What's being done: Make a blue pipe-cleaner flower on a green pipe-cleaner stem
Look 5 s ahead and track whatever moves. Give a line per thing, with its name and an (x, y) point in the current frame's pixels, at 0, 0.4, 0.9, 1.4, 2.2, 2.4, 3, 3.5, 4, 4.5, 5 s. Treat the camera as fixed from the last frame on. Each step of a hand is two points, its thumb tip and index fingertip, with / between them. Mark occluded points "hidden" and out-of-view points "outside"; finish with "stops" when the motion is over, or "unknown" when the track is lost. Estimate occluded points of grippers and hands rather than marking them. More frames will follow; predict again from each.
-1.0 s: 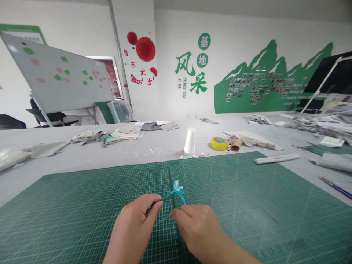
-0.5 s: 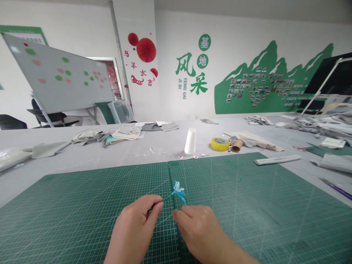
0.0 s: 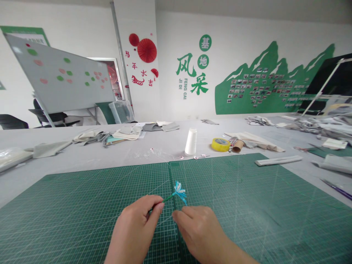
blue flower on green stem: (177, 193) (178, 193) (177, 196) (174, 192) (177, 197) (178, 198) (179, 198) (178, 196) (179, 193) (197, 234) (199, 246)
left hand: (160, 203)/(164, 205) (161, 204)/(166, 206) (163, 204)/(168, 212) (163, 202)/(165, 213) (165, 205)/(168, 219) (166, 207)/(168, 223) (170, 209)/(169, 224) (170, 207)/(169, 219) (170, 206)/(164, 214) (174, 236)/(173, 243) (170, 243)/(175, 260)
right hand: (181, 217)/(179, 228) (181, 218)/(179, 230) (180, 220)/(178, 233) (184, 213)/(186, 220) (190, 206)/(186, 208) (193, 199)/(187, 203) (175, 222)/(172, 205) (174, 209)/(179, 218) (175, 206)/(180, 216) (176, 218)/(179, 222) (177, 223)/(183, 229)

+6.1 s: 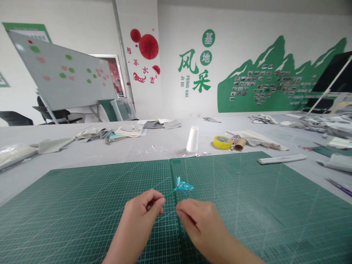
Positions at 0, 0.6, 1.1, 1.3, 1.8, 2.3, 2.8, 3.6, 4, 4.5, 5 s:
blue flower on green stem: (179, 187) (185, 191) (205, 245) (201, 241) (182, 197) (180, 189) (195, 203) (195, 225) (182, 194) (180, 187) (186, 191)
left hand: (164, 199)/(165, 210) (168, 202)/(168, 211) (177, 241)/(183, 256) (174, 237)/(179, 254) (165, 206)/(165, 219) (163, 200)/(165, 211) (172, 209)/(174, 222) (172, 223)/(173, 239) (164, 203)/(168, 212) (163, 197)/(165, 209) (167, 201)/(170, 211)
right hand: (180, 211)/(179, 223) (176, 203)/(182, 213) (182, 216)/(185, 217) (181, 214)/(184, 219) (183, 215)/(183, 226) (182, 214)/(183, 229) (178, 205)/(183, 210) (183, 208)/(185, 216) (183, 216)/(182, 226) (182, 213)/(184, 227) (176, 211)/(179, 219)

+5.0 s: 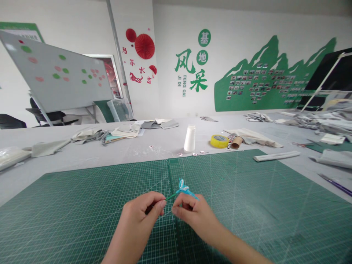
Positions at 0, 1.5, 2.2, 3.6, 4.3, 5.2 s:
blue flower on green stem: (182, 190) (178, 193) (182, 191) (182, 198) (177, 188) (201, 234)
left hand: (163, 201)/(166, 210) (160, 202)/(165, 212) (163, 201)/(167, 211) (165, 209)/(168, 221) (160, 199)/(163, 211) (175, 231)/(177, 248)
right hand: (173, 210)/(176, 218) (178, 219)/(178, 230) (173, 211)/(177, 219) (178, 212)/(178, 221) (176, 213)/(174, 223) (177, 211)/(181, 214)

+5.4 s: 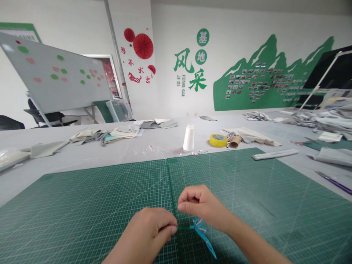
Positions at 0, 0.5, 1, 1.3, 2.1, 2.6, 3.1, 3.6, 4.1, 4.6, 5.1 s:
blue flower on green stem: (197, 227) (180, 197) (176, 187) (175, 186) (194, 210) (195, 227) (179, 195) (177, 187) (181, 188) (201, 234) (187, 209)
left hand: (172, 227)/(173, 244) (163, 206)/(164, 221) (159, 198)/(162, 209) (158, 197)/(162, 206) (169, 215)/(171, 231) (171, 227)/(170, 244) (161, 204)/(161, 218) (159, 199)/(162, 211) (163, 200)/(164, 213) (175, 230)/(173, 252) (166, 213)/(169, 227)
right hand: (177, 207)/(180, 211) (177, 211)/(177, 220) (176, 212)/(175, 222) (176, 211)/(176, 222) (173, 207)/(178, 212) (177, 207)/(182, 212) (177, 214)/(177, 223) (177, 213)/(176, 224) (171, 206)/(177, 214) (179, 212)/(184, 215) (179, 208)/(180, 217)

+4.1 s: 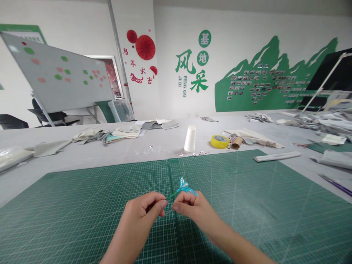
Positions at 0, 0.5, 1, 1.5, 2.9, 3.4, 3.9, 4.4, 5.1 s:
blue flower on green stem: (183, 188) (202, 235) (188, 210) (180, 189) (202, 234) (187, 211) (179, 188) (181, 186) (201, 223)
left hand: (165, 200)/(166, 213) (176, 230)/(174, 252) (168, 213)/(170, 227) (163, 200)/(167, 209) (172, 234)/(175, 249) (166, 216)/(168, 229) (161, 200)/(164, 210) (163, 198)/(165, 211) (175, 222)/(177, 240)
right hand: (173, 206)/(178, 214) (180, 212)/(185, 215) (181, 208)/(181, 217) (182, 212)/(181, 225) (179, 213)/(183, 216) (178, 210)/(180, 218) (180, 212)/(179, 224) (174, 208)/(172, 219) (177, 205)/(179, 211)

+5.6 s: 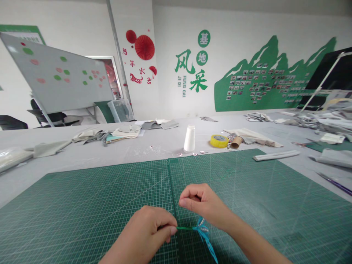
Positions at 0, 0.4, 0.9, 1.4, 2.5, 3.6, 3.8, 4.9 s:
blue flower on green stem: (198, 228) (182, 197) (176, 184) (176, 184) (185, 191) (202, 231) (202, 240) (176, 182)
left hand: (172, 227)/(173, 247) (163, 206)/(163, 222) (157, 195)/(160, 207) (160, 195)/(162, 207) (167, 203)/(170, 212) (174, 230)/(174, 250) (172, 236)/(173, 260) (157, 195)/(161, 204)
right hand: (178, 203)/(182, 209) (177, 214)/(176, 222) (180, 212)/(180, 224) (179, 207)/(178, 220) (174, 203)/(179, 213) (175, 208)/(178, 213) (177, 208)/(180, 214) (177, 214)/(178, 226)

